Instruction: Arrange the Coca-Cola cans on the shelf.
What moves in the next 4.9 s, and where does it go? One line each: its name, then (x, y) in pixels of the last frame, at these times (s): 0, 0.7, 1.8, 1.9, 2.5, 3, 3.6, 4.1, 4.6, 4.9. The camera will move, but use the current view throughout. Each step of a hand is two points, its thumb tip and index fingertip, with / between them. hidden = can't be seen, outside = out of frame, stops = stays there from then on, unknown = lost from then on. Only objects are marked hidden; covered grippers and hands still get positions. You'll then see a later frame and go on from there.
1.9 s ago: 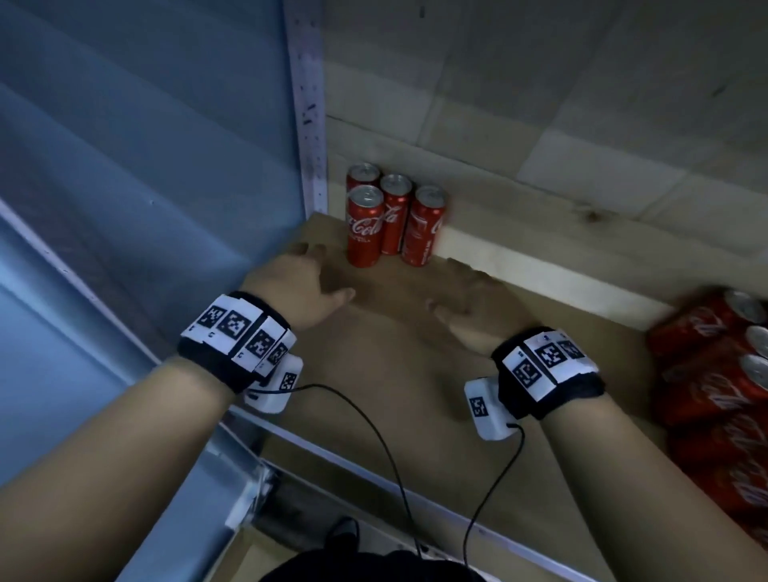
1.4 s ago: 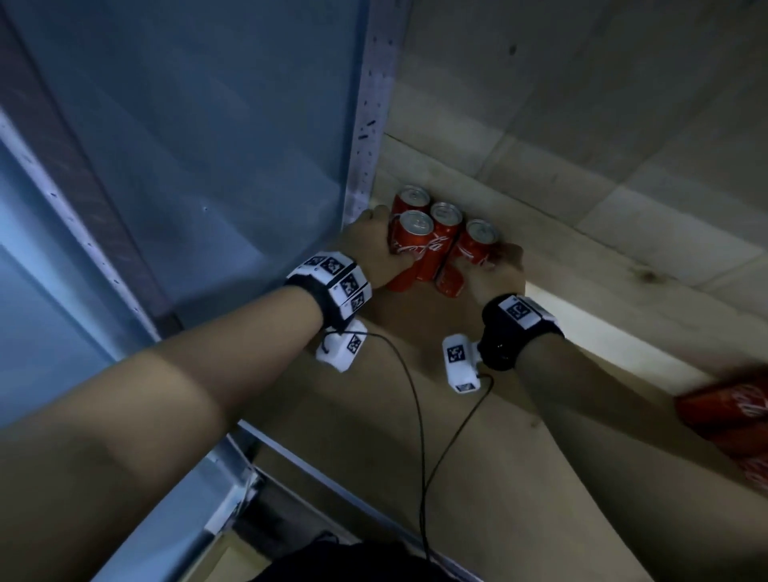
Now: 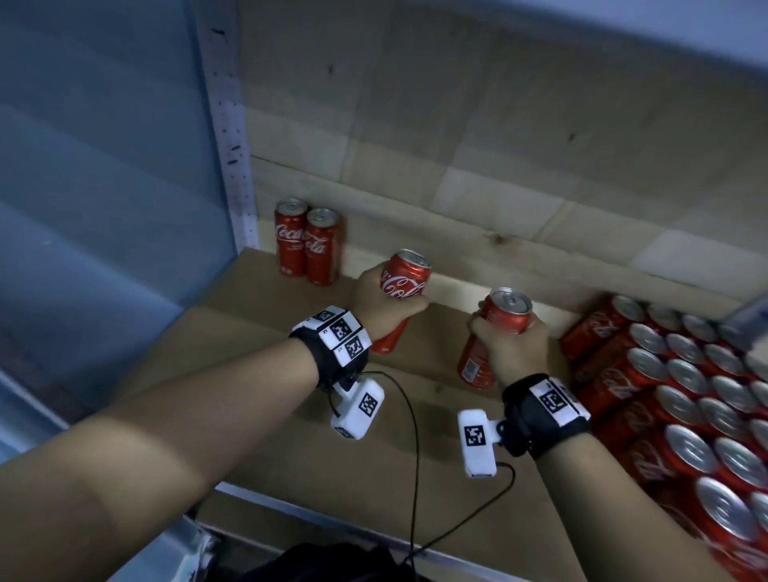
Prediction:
red Coca-Cola can: (400, 294) (510, 378) (561, 400) (569, 400) (603, 401) (615, 397) (602, 401) stops
red Coca-Cola can: (496, 334) (594, 454) (591, 452) (599, 453) (619, 450) stops
left hand: (424, 304)/(417, 285) (527, 400)/(515, 379) (591, 497)/(546, 406) (603, 497)/(545, 397) (632, 516)/(568, 390) (636, 514)/(582, 390) (469, 473)/(462, 398) (298, 366)/(286, 331) (272, 266)/(258, 251) (288, 249)/(278, 234)
right hand: (470, 322)/(481, 311) (539, 436)/(571, 420) (551, 569)/(544, 502) (547, 566)/(546, 502) (541, 562)/(545, 504) (544, 560)/(546, 504) (525, 516)/(512, 475) (387, 369)/(383, 357) (317, 264)/(342, 247) (298, 246)/(331, 245)

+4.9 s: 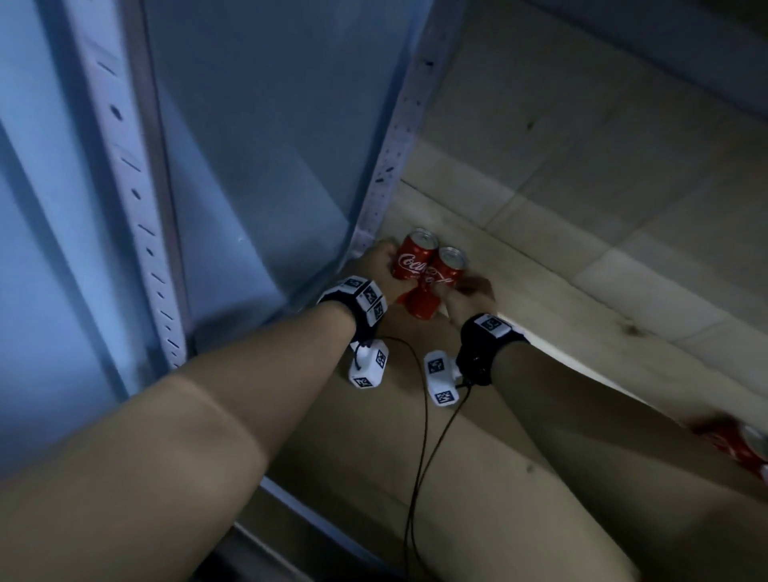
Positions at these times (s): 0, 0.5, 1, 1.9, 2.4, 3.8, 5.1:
red Coca-Cola can: (412, 258) (410, 259) (407, 256) (387, 244) stops
red Coca-Cola can: (437, 280) (439, 282) (439, 282) (414, 263) stops
left hand: (420, 284)/(409, 264) (407, 275)/(403, 252) (405, 286)/(394, 257) (381, 272)/(377, 245) (379, 270)/(377, 243) (445, 371)/(416, 356) outside/(700, 576)
right hand: (424, 281)/(446, 283) (425, 283)/(448, 276) (415, 279)/(444, 275) (394, 283)/(413, 270) (392, 282)/(430, 276) (509, 417)/(519, 375) outside

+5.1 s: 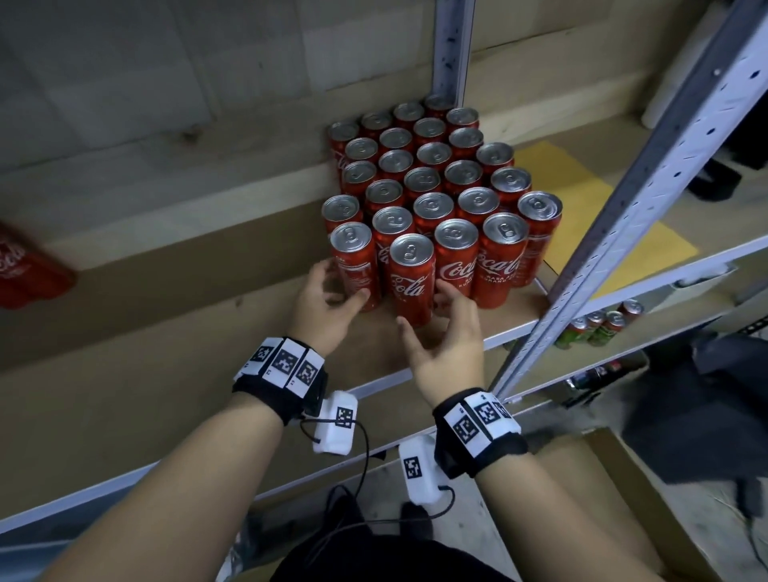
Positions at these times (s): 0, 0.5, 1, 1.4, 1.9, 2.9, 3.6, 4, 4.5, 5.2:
red Coca-Cola can: (356, 263) (359, 280) (348, 291) (332, 298) (289, 316) outside outside outside outside outside
red Coca-Cola can: (413, 278) (408, 279) (400, 284) (399, 284) (400, 309) (104, 283) outside (23, 327) (26, 329) outside
left hand: (368, 291)/(340, 260) (364, 311)/(340, 275) (367, 319)/(338, 286) (362, 326)/(324, 289) (322, 334)/(307, 308) outside outside outside outside outside
right hand: (404, 321)/(439, 285) (398, 318)/(428, 287) (379, 321)/(416, 288) (377, 313)/(411, 273) (388, 327)/(387, 290) (81, 327)/(85, 310) outside outside/(26, 328) (33, 366)/(58, 321) (11, 368)/(20, 328)

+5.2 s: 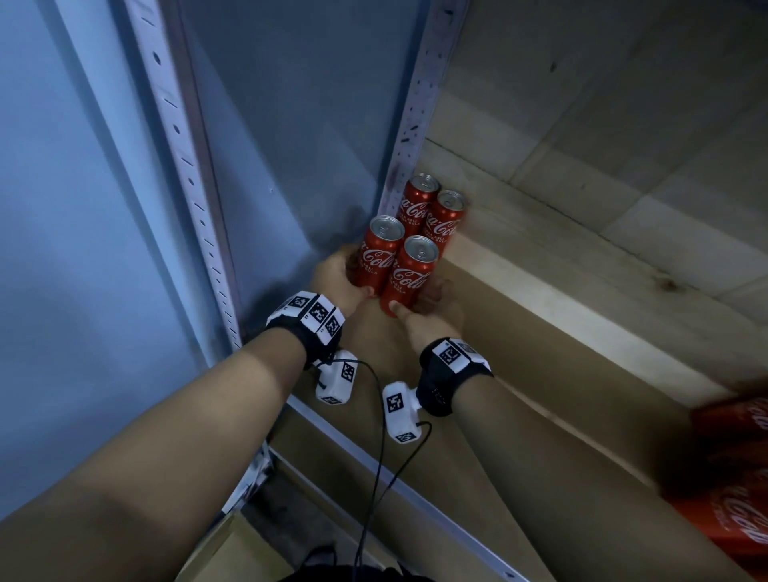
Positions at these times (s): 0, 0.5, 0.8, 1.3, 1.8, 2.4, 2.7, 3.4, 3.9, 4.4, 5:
left hand: (376, 295)/(366, 255) (376, 288)/(361, 252) (374, 287)/(360, 250) (374, 288)/(358, 251) (379, 309)/(362, 272) (518, 438)/(499, 353) (717, 539)/(676, 429) outside outside outside outside
right hand: (390, 304)/(420, 286) (382, 303)/(411, 282) (381, 302)/(411, 284) (383, 301)/(412, 283) (404, 307)/(429, 288) (594, 481)/(614, 439) outside outside outside outside outside

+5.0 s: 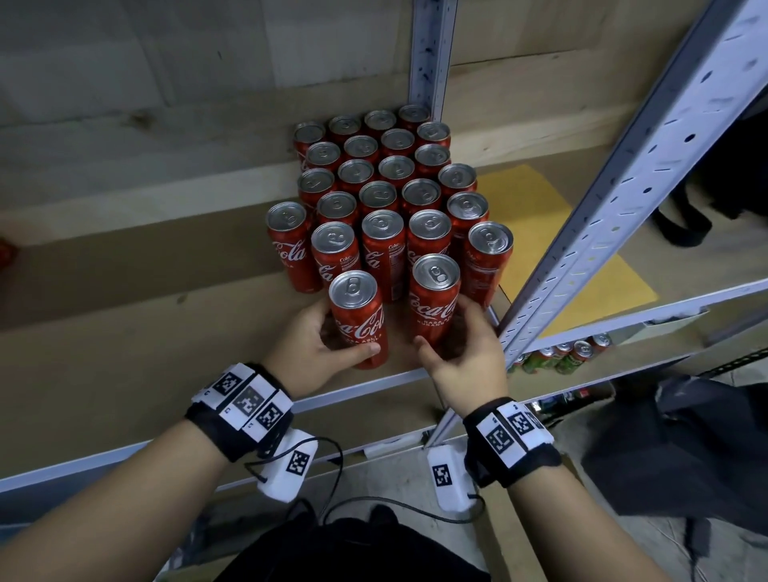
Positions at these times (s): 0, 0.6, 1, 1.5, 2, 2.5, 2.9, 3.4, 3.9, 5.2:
red Coca-Cola can: (359, 318) (295, 314) (145, 322) outside outside outside outside outside outside outside
red Coca-Cola can: (432, 301) (420, 314) (276, 300) (50, 322) outside outside outside outside outside outside
left hand: (376, 350)/(363, 298) (315, 327)/(299, 283) (205, 349)/(165, 314) outside outside outside outside outside outside outside
right hand: (418, 335)/(446, 293) (388, 343)/(407, 305) (235, 332)/(264, 292) (18, 362)/(33, 316) outside outside outside outside outside outside

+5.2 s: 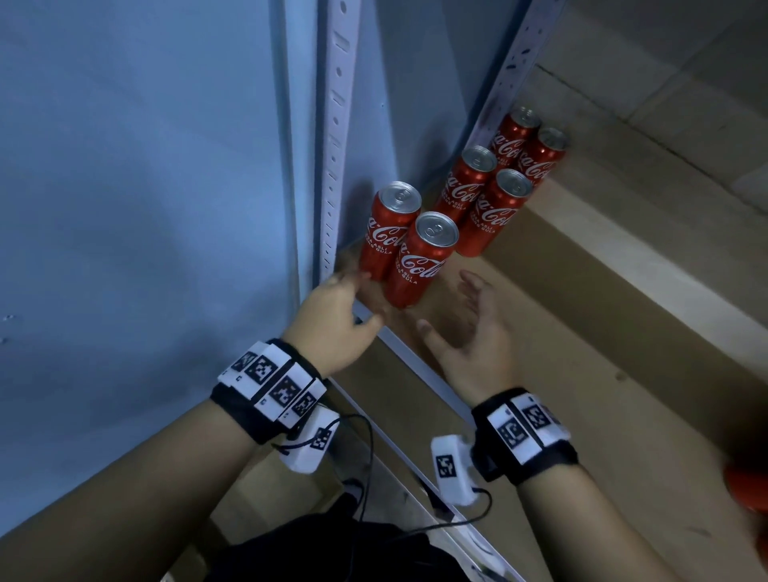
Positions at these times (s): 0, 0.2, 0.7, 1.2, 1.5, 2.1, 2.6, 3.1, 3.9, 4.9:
red Coca-Cola can: (749, 486) (749, 486) (749, 486) (749, 486) outside (710, 456) (675, 402) (638, 292) (597, 256) (596, 239)
red Coca-Cola can: outside outside outside outside outside outside outside outside (678, 285) (645, 271)
left hand: (386, 307)/(377, 282) (411, 350)/(380, 333) (659, 431)/(616, 367) outside outside outside outside/(730, 407) (698, 345)/(670, 306) (618, 283)/(609, 248) (597, 268)/(598, 230)
right hand: (421, 324)/(462, 275) (464, 355)/(497, 301) (715, 482)/(741, 437) outside outside outside outside (722, 379)/(748, 383) (643, 277)/(666, 274) (617, 286)/(663, 279)

